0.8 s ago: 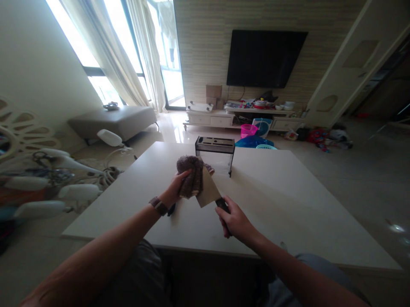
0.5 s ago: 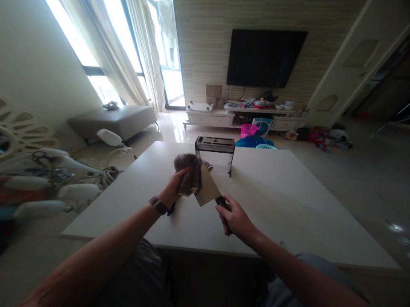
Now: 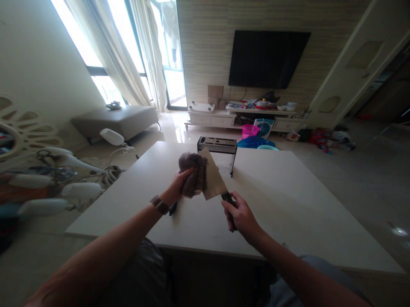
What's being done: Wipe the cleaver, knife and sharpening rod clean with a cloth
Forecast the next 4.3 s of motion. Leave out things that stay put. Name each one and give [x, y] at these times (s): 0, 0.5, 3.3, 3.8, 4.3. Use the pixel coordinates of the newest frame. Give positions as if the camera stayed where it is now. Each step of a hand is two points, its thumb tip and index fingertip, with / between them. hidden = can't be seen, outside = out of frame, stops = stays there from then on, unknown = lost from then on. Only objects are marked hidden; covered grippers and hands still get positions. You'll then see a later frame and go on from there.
steel cleaver with black handle: [217, 183] [216, 187] [215, 184] [214, 185] [218, 194]
brown fluffy cloth: [193, 172] [196, 176] [193, 173] [184, 167] [192, 176]
left hand: [196, 170]/[197, 167] [198, 171]/[198, 168] [195, 168]/[198, 165] [186, 164]/[186, 161] [194, 177]/[192, 169]
right hand: [220, 201]/[224, 204] [219, 203]/[223, 204] [219, 201]/[224, 204] [223, 201]/[227, 202] [231, 203]/[233, 203]

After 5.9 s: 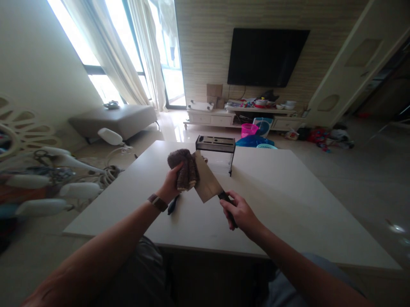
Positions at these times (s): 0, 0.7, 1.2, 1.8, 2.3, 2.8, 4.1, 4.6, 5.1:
steel cleaver with black handle: [211, 185] [219, 167] [220, 179] [212, 186] [232, 168] [220, 183] [220, 182] [211, 185] [219, 181]
brown fluffy cloth: [184, 168] [211, 188] [201, 178] [184, 167] [191, 171] hidden [185, 167] [189, 168] [200, 175]
left hand: [186, 162]/[192, 160] [215, 184]/[213, 178] [203, 174]/[202, 171] [185, 163]/[191, 161] [180, 165]/[191, 163] unknown
right hand: [219, 200]/[222, 202] [221, 194]/[224, 196] [222, 194]/[225, 196] [225, 194]/[221, 206] [228, 190]/[233, 194] [212, 209]/[217, 208] [225, 204]/[229, 208] [213, 211]/[215, 211] [214, 209]/[216, 208]

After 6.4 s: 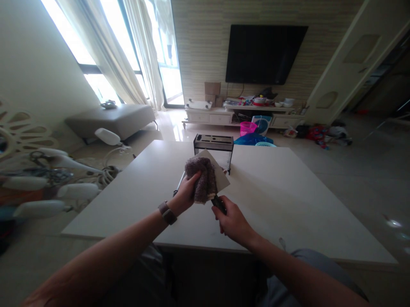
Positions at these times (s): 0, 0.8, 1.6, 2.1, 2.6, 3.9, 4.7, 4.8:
steel cleaver with black handle: [219, 181] [215, 178] [215, 180] [207, 182] [210, 179] [218, 176] stops
brown fluffy cloth: [202, 178] [186, 168] [196, 174] [181, 165] [179, 164] [199, 176] stops
left hand: [201, 172]/[202, 170] [186, 161]/[189, 161] [195, 166]/[196, 165] [179, 159]/[180, 156] [179, 158]/[186, 155] [202, 171]/[200, 168] unknown
right hand: [212, 207]/[213, 207] [213, 204]/[215, 206] [211, 207]/[212, 208] [210, 210]/[211, 211] [212, 207]/[213, 208] [218, 204]/[223, 200] [215, 207]/[220, 203] [216, 207]/[220, 203]

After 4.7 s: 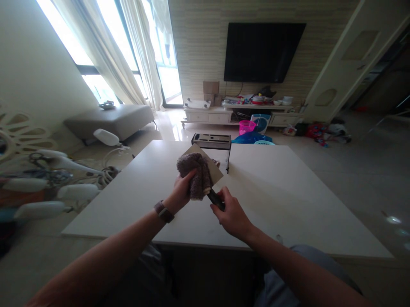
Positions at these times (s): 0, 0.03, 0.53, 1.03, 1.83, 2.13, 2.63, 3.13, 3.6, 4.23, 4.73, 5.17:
steel cleaver with black handle: [213, 175] [215, 175] [203, 160] [204, 182] [212, 179] [214, 178] [223, 163] [215, 166] [218, 164] stops
brown fluffy cloth: [197, 175] [197, 175] [205, 183] [181, 166] [182, 169] [184, 170] [176, 165] [191, 176] [194, 175] stops
right hand: [212, 205]/[217, 201] [213, 205]/[217, 200] [214, 206]/[213, 195] [210, 212]/[214, 205] [228, 202]/[230, 196] [228, 197]/[227, 192] [235, 181]/[237, 183] [233, 179]/[226, 187] stops

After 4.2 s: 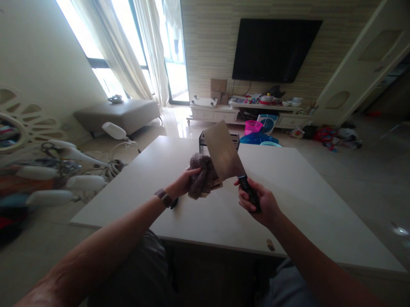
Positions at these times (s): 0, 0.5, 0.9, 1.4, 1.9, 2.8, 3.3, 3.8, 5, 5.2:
steel cleaver with black handle: [229, 161] [229, 161] [229, 161] [230, 162] [232, 163] [218, 178] [218, 180] [219, 184] [224, 176] [225, 166]
brown fluffy cloth: [202, 175] [204, 176] [203, 176] [203, 173] [202, 172] [191, 165] [185, 162] [192, 167] [208, 177] [214, 184]
right hand: [245, 178]/[237, 185] [246, 178]/[238, 184] [245, 178]/[237, 185] [245, 178]/[239, 185] [246, 178]/[239, 184] [227, 188]/[220, 198] [233, 186]/[230, 200] [235, 187]/[233, 200] [229, 185]/[225, 196] [229, 183]/[229, 198]

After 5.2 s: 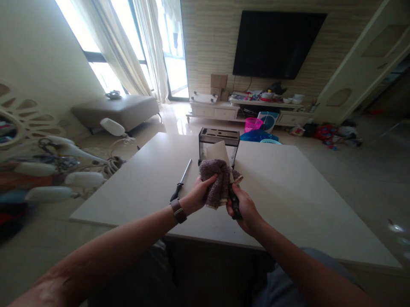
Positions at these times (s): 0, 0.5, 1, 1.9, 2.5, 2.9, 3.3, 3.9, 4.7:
steel cleaver with black handle: [227, 164] [227, 173] [220, 178] [219, 180] [225, 187] [224, 188] [222, 183] [224, 176] [224, 173]
brown fluffy cloth: [216, 182] [213, 177] [202, 169] [192, 162] [194, 169] [195, 172] [194, 165] [192, 163] [204, 169]
left hand: [219, 174]/[218, 172] [215, 171]/[214, 168] [205, 163]/[203, 161] [194, 158]/[192, 155] [197, 169]/[196, 161] [199, 172]/[198, 162] [198, 164]/[195, 158] [194, 159]/[197, 157] [205, 164]/[205, 161]
right hand: [231, 181]/[231, 195] [228, 182]/[226, 194] [225, 187]/[223, 198] [231, 187]/[231, 199] [241, 188]/[241, 201] [239, 189]/[239, 201] [237, 186]/[237, 199] [239, 182]/[237, 194] [235, 181]/[231, 192]

